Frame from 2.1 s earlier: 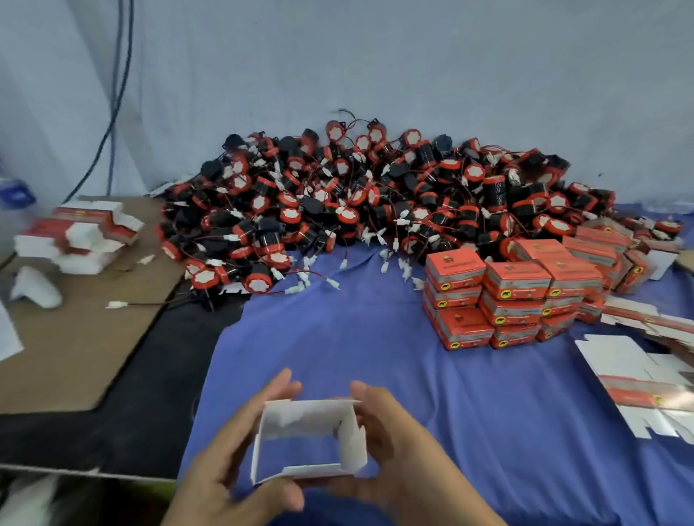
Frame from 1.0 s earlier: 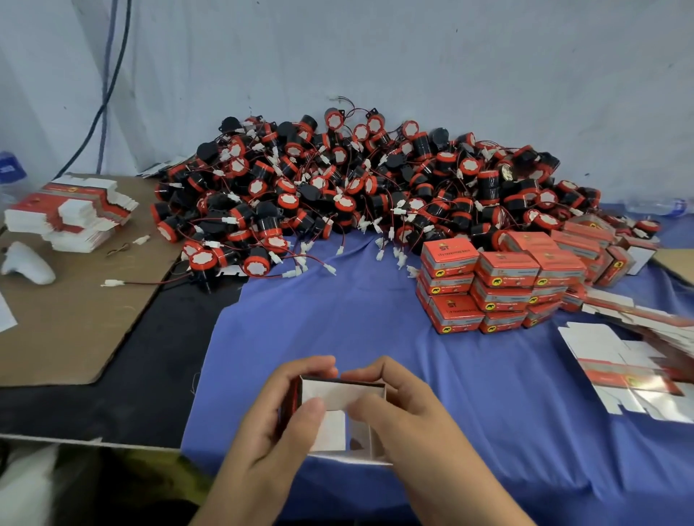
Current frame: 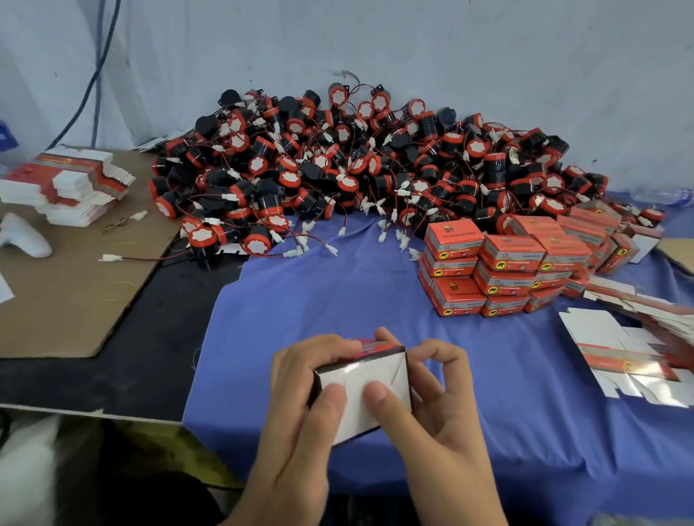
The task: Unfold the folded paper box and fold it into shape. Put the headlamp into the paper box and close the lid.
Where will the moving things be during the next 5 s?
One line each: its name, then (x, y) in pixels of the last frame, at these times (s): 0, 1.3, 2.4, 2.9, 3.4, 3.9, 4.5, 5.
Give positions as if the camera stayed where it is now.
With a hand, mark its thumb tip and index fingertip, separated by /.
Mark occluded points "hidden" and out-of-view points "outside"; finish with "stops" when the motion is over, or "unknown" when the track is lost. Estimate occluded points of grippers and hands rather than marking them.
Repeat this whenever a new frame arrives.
red and white paper box: (363, 388) (354, 322) (357, 333) (357, 333) (357, 333) (357, 333) (367, 338) (370, 351)
red and black headlamp with wire: (257, 242) (257, 242) (263, 224) (259, 184) (338, 260) (359, 330) (365, 328) (368, 328)
left hand: (338, 390)/(353, 342) (366, 358)/(343, 276) (262, 240)/(257, 222) (256, 184)/(259, 175) (356, 298)/(341, 245) (340, 344)/(341, 339) (368, 336)/(359, 324) (383, 338)/(367, 313)
right hand: (363, 396)/(403, 381) (344, 370)/(375, 275) (279, 235)/(271, 238) (288, 191)/(299, 197) (376, 249)/(376, 250) (378, 308)/(379, 313) (388, 304)/(383, 305) (393, 305)/(385, 305)

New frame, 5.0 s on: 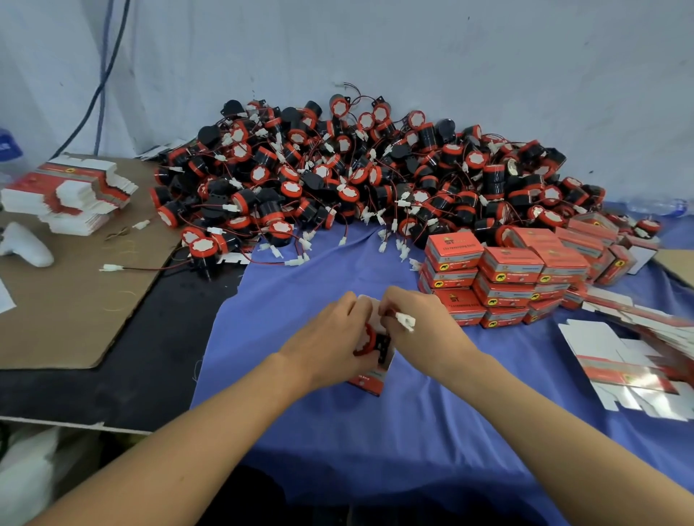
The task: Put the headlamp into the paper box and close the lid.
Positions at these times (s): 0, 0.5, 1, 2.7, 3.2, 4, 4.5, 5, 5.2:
red and white paper box: (371, 363) (369, 370) (361, 369) (362, 352) (361, 354) (362, 355) (366, 370) (366, 363) (364, 360)
red and black headlamp with wire: (371, 343) (370, 367) (362, 383) hidden hidden hidden hidden hidden hidden
left hand: (385, 351)/(369, 326) (366, 364)/(365, 353) (376, 391)/(378, 369) (358, 395)/(343, 344) (363, 383)/(346, 346) (369, 390)/(368, 371) (364, 380)/(350, 354) (362, 386)/(346, 356) (365, 394)/(350, 362)
right hand: (394, 318)/(387, 317) (383, 339)/(377, 336) (362, 332)/(368, 343) (337, 369)/(345, 386) (344, 362)/(352, 360) (348, 355)/(347, 374) (350, 351)/(357, 340) (352, 370)/(367, 367) (354, 375)/(363, 390)

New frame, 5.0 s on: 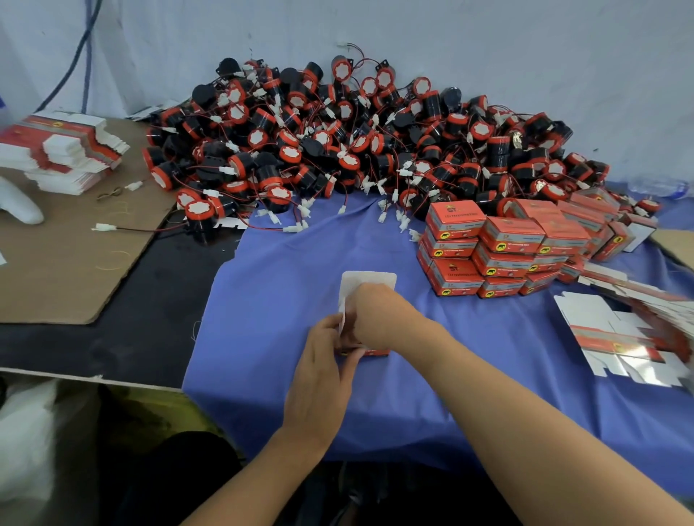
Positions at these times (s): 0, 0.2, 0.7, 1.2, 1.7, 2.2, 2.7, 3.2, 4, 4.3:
left hand: (360, 347)/(345, 318) (362, 355)/(349, 323) (363, 348)/(355, 333) (351, 332)/(346, 307) (353, 336)/(351, 311) (348, 350)/(352, 325) (337, 337)/(355, 314) (339, 337)/(354, 311) (348, 339)/(357, 314) (337, 351)/(351, 319)
right hand: (350, 332)/(366, 328) (352, 337)/(361, 351) (405, 312)/(399, 306) (379, 327)/(380, 302) (384, 328)/(390, 310) (374, 345)/(378, 318) (367, 343)/(370, 316) (369, 340)/(368, 313) (377, 337)/(379, 314) (389, 349)/(383, 334)

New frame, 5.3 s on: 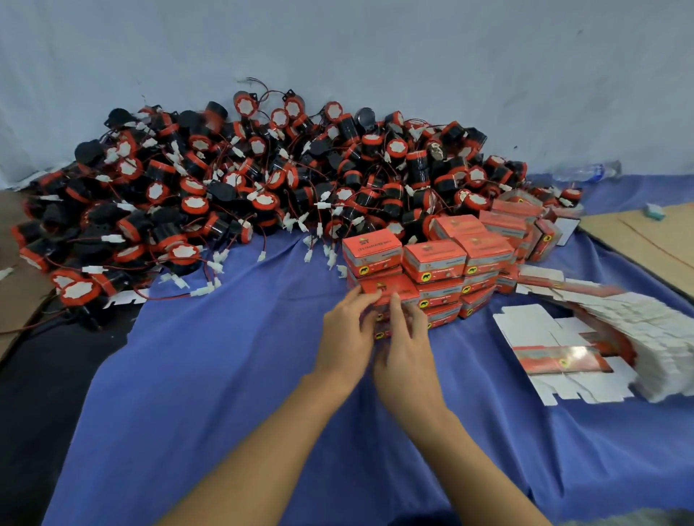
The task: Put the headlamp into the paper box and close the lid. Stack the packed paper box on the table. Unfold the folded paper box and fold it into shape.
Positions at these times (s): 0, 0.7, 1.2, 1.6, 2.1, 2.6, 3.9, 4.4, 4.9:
red and white paper box: (560, 357) (550, 351) (545, 355) (479, 385) (237, 493) outside outside outside outside
left hand: (375, 307)/(382, 287) (516, 363)/(513, 359) (541, 367)/(525, 354) (462, 401)/(461, 370) outside/(211, 402) (183, 522)/(207, 494) outside/(168, 444) outside/(170, 499) outside/(149, 519)
right hand: (388, 347)/(399, 293) (546, 367)/(531, 333) (546, 351)/(550, 330) (450, 385)/(468, 374) (296, 418)/(235, 423) (237, 461)/(226, 421) outside/(248, 475) outside/(250, 481) outside/(247, 475)

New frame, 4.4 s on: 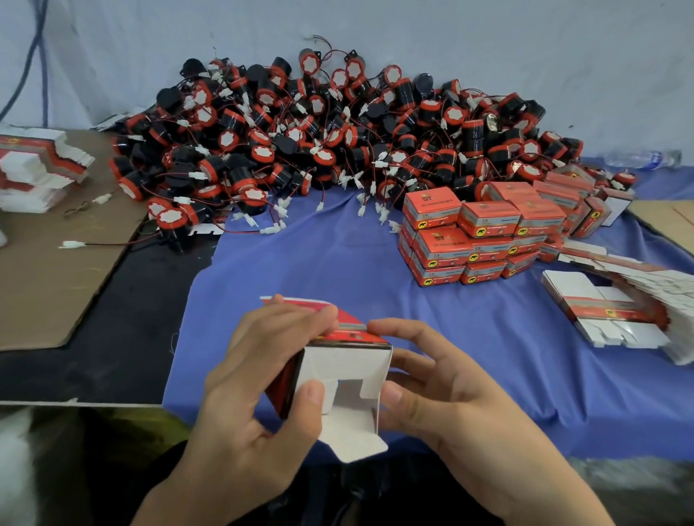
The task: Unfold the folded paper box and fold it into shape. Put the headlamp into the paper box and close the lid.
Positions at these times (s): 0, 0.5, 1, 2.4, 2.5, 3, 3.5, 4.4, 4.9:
red and white paper box: (336, 374) (326, 380) (324, 370) (332, 349) (331, 349) (360, 372) (354, 318) (324, 323) (324, 323)
left hand: (317, 375)/(339, 313) (310, 387)/(323, 325) (308, 384)/(315, 331) (308, 383)/(315, 341) (318, 374)/(320, 352) (322, 370)/(323, 345) (366, 362)/(343, 290) (282, 216)/(291, 207) (299, 178)/(291, 181)
right hand: (376, 390)/(365, 333) (365, 389)/(359, 333) (351, 379)/(369, 328) (358, 365)/(390, 336) (347, 363)/(385, 343) (344, 421)/(373, 321) (329, 384)/(320, 277) (324, 228)/(319, 209) (299, 183)/(298, 175)

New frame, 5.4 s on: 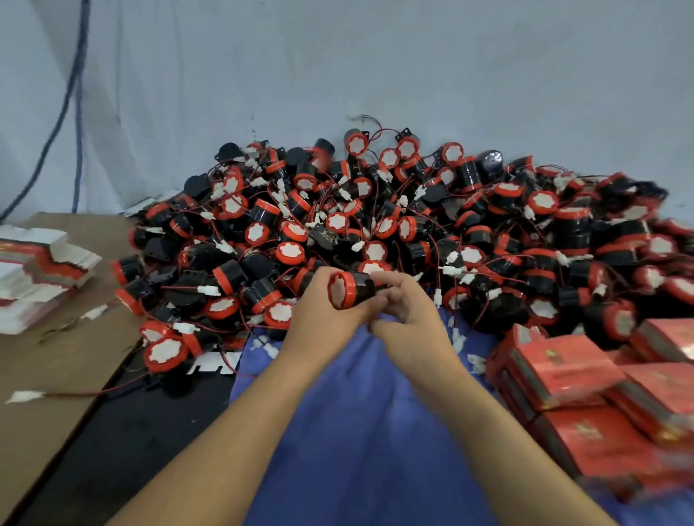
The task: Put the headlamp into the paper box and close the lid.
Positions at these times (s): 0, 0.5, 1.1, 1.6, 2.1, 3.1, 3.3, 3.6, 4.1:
red and white paper box: outside outside outside outside (362, 488) outside outside outside outside
red and black headlamp with wire: (349, 289) outside outside outside hidden hidden outside hidden hidden
left hand: (387, 298)/(359, 281) outside/(461, 468) outside outside outside outside outside outside outside
right hand: (377, 329)/(368, 282) (470, 477)/(448, 473) outside outside outside outside outside outside outside

